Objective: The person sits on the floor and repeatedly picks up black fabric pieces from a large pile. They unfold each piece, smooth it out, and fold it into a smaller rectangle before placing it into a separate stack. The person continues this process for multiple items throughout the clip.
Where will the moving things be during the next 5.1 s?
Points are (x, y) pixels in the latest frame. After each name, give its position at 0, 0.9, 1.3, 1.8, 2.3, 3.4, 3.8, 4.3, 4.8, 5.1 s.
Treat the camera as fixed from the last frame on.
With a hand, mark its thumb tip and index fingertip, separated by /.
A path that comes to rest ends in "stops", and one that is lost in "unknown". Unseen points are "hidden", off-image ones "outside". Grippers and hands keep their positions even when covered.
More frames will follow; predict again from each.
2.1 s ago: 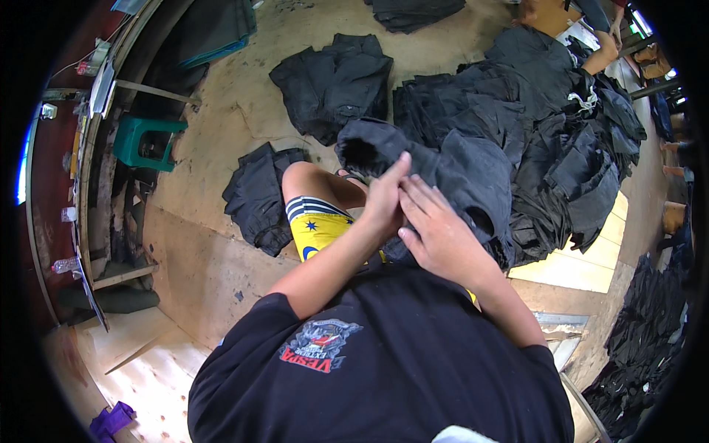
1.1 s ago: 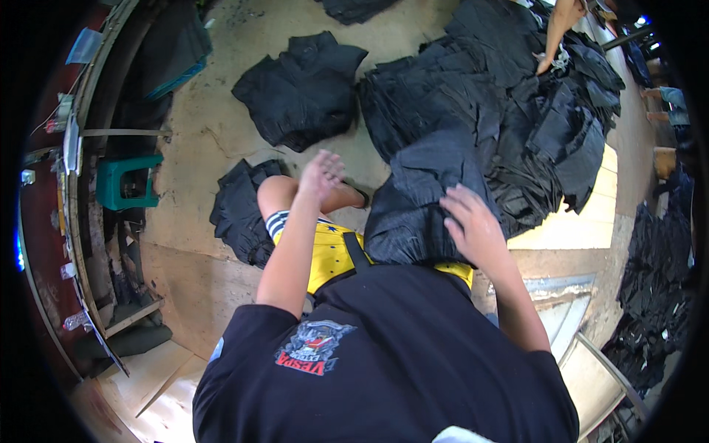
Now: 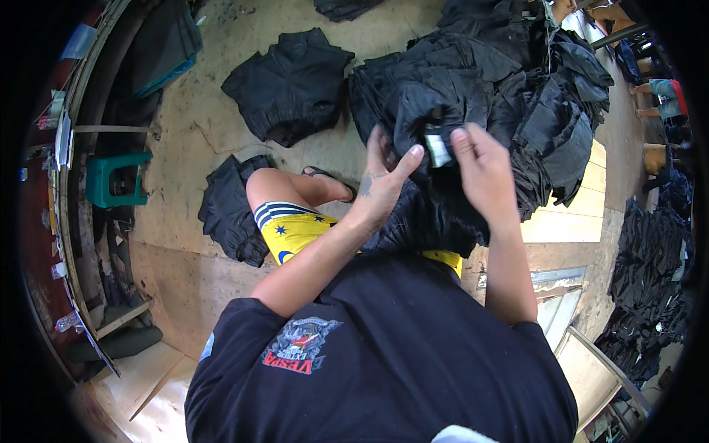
black shorts: (438, 122) (289, 89) stops
black shorts: hidden (415, 184) (386, 166) (392, 169) (411, 153) (214, 226) (233, 206) stops
left hand: (411, 146)/(389, 131) (298, 135)/(312, 141) (328, 159)/(340, 181) (379, 156)/(343, 120) (365, 149)/(349, 114) (235, 262)/(243, 268) (267, 175)/(243, 172) (254, 179)/(230, 178) (243, 190)/(218, 192) (247, 187)/(220, 189)
right hand: (448, 139)/(457, 152) (415, 236)/(410, 213) (422, 142)/(422, 126) (396, 146)/(390, 156) (447, 122)/(441, 120) (480, 146)/(470, 143) (453, 160)/(454, 160) (435, 171)/(412, 184) (459, 158)/(441, 159) (477, 145)/(461, 145)

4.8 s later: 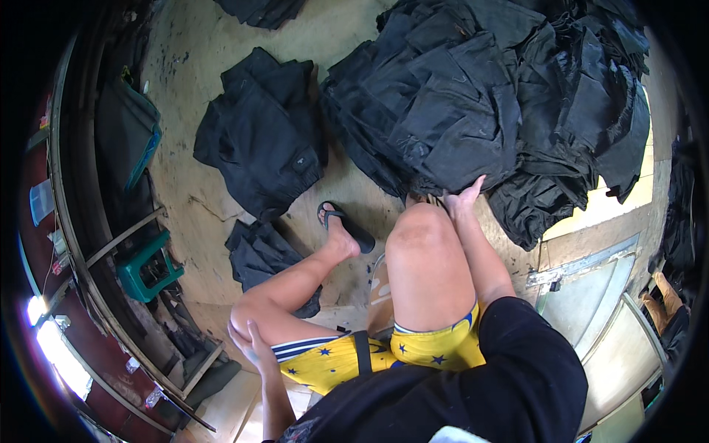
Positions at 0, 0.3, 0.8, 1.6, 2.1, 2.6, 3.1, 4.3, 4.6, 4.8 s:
black shorts: (454, 127) (473, 114) (568, 166) (393, 404) (382, 406) outside outside (210, 316) stops
black shorts: hidden hidden hidden hidden hidden hidden hidden (399, 420) outside outside
left hand: (249, 321)/(230, 320) (251, 319)/(230, 319) (262, 304)/(238, 302) (351, 319)/(320, 286) (400, 348)/(390, 330) (406, 406)/(407, 386) (324, 442)/(372, 417) (416, 331)/(405, 298) (440, 389)/(430, 347) (437, 402)/(429, 354)
right hand: (488, 172)/(466, 168) (508, 152)/(487, 147) (589, 171)/(581, 152) (479, 387)/(499, 364) (415, 368)/(444, 342) (463, 415)/(459, 405) outside (507, 336)/(501, 321) (559, 355)/(557, 337) (557, 367)/(559, 349)

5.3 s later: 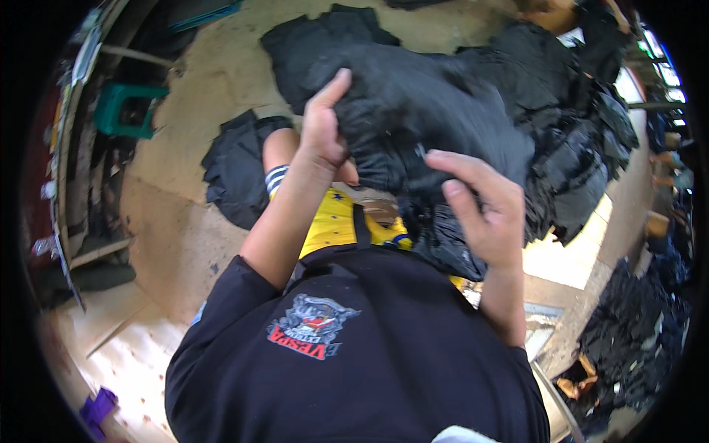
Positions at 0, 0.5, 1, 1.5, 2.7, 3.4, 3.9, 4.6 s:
black shorts: (415, 116) (226, 175) (242, 170) stops
black shorts: hidden (459, 167) (462, 169) (490, 176) (332, 62) stops
black shorts: hidden hidden hidden hidden (467, 165) (504, 174) (510, 189) (534, 160)
left hand: (343, 74)/(374, 75) (219, 202)/(231, 198) (399, 144)/(384, 164) (464, 168)/(458, 150) (427, 166)/(421, 165) (472, 147)/(473, 106) (475, 136)/(486, 112) (515, 229)/(501, 115)
right hand: (450, 183)/(441, 162) (437, 194)/(458, 161) (444, 194)/(458, 179) (531, 186)/(521, 168) (458, 176)/(472, 152) (538, 162)/(528, 166) (520, 163)/(514, 174) (607, 155)/(581, 132)

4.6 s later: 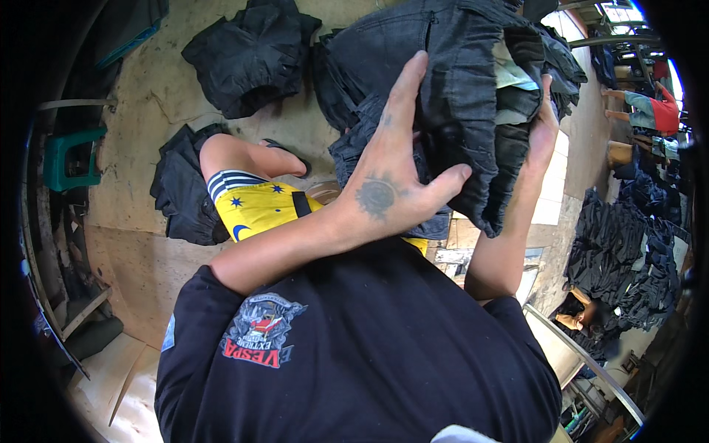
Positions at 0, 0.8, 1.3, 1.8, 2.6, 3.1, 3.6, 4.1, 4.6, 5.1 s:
black shorts: (465, 100) (444, 94) (338, 111) (159, 188) (247, 113) (291, 147) (294, 146) (225, 6) (213, 40) (213, 40)
left hand: (459, 176)/(414, 58) (411, 128)/(375, 63) (238, 103)/(272, 93) (116, 176)/(132, 152) (254, 100)/(246, 82) (213, 70)/(227, 80) (186, 64)/(222, 75) (127, 33)/(136, 9) (250, 109)/(250, 106) (362, 155)/(355, 149)
right hand: (550, 81)/(515, 62) (523, 85)/(500, 46) (300, 250)/(276, 216) (357, 149)/(348, 131) (299, 145)/(307, 81) (347, 75)/(318, 77) (358, 73)/(329, 65) (425, 14)/outside (431, 125)/(430, 117) (414, 142)/(419, 122)

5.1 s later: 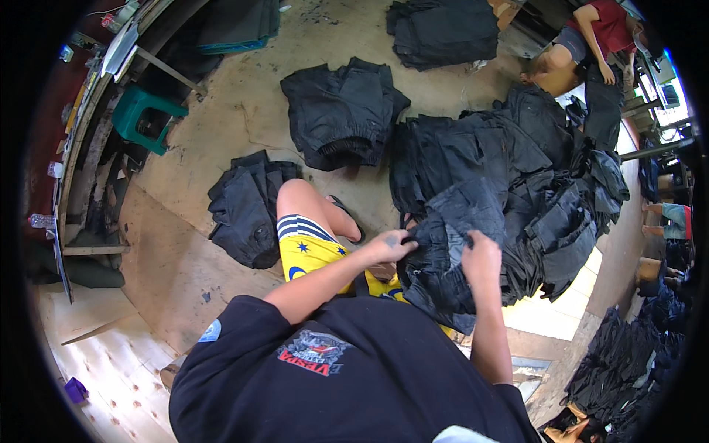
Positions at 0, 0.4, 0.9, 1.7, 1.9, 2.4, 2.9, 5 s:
black shorts: (452, 238) (475, 231) (497, 237) (329, 48) (323, 49) (325, 118) (325, 118) hidden
black shorts: hidden hidden hidden (446, 249) (446, 249) (450, 247) (463, 191) (342, 113)
black shorts: hidden hidden hidden (446, 163) (446, 163) (446, 163) hidden (459, 171)
left hand: (420, 245)/(414, 237) (458, 219)/(458, 207) (467, 215)/(469, 204) (333, 22)/(344, 18) (313, 45)/(324, 37) (410, 229)/(409, 238) (437, 180)/(442, 156) (248, 203)/(245, 204)
right hand: (466, 247)/(475, 231) (497, 239)/(494, 232) (526, 232)/(522, 223) (406, 255)/(421, 240) (408, 256)/(422, 242) (408, 250)/(422, 243) (510, 194)/(502, 191) (469, 201)/(451, 212)

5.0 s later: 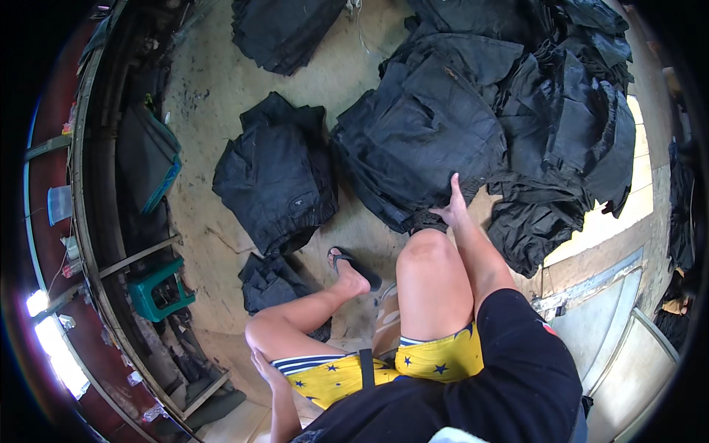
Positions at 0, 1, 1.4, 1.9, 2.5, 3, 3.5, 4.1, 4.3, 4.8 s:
black shorts: (427, 138) (427, 139) (425, 136) (450, 148) (399, 376) (387, 388) (364, 403) (285, 365) (239, 335) (255, 353)
black shorts: hidden hidden hidden hidden hidden hidden hidden (400, 430) (400, 430) (359, 382)
stack of black shorts: (427, 161) (427, 161) (425, 158) (456, 179) (416, 395) (394, 440) (380, 439) stops
left hand: (254, 351)/(257, 343) (255, 358)/(258, 350) (255, 357)/(258, 348) (262, 342)/(265, 336) (278, 313)/(269, 310) (391, 378)/(370, 355) (355, 372)/(364, 362) (214, 355)/(199, 344) (219, 369)/(203, 356) (284, 343)/(270, 334)
right hand: (456, 174)/(450, 188) (442, 157)/(442, 164) (438, 151)/(437, 156) (499, 146)/(512, 123) (441, 418)/(438, 406) (427, 389)/(426, 365) (423, 383)/(433, 369) (373, 421)/(370, 398) (391, 379)/(384, 346) (398, 342)/(407, 328)

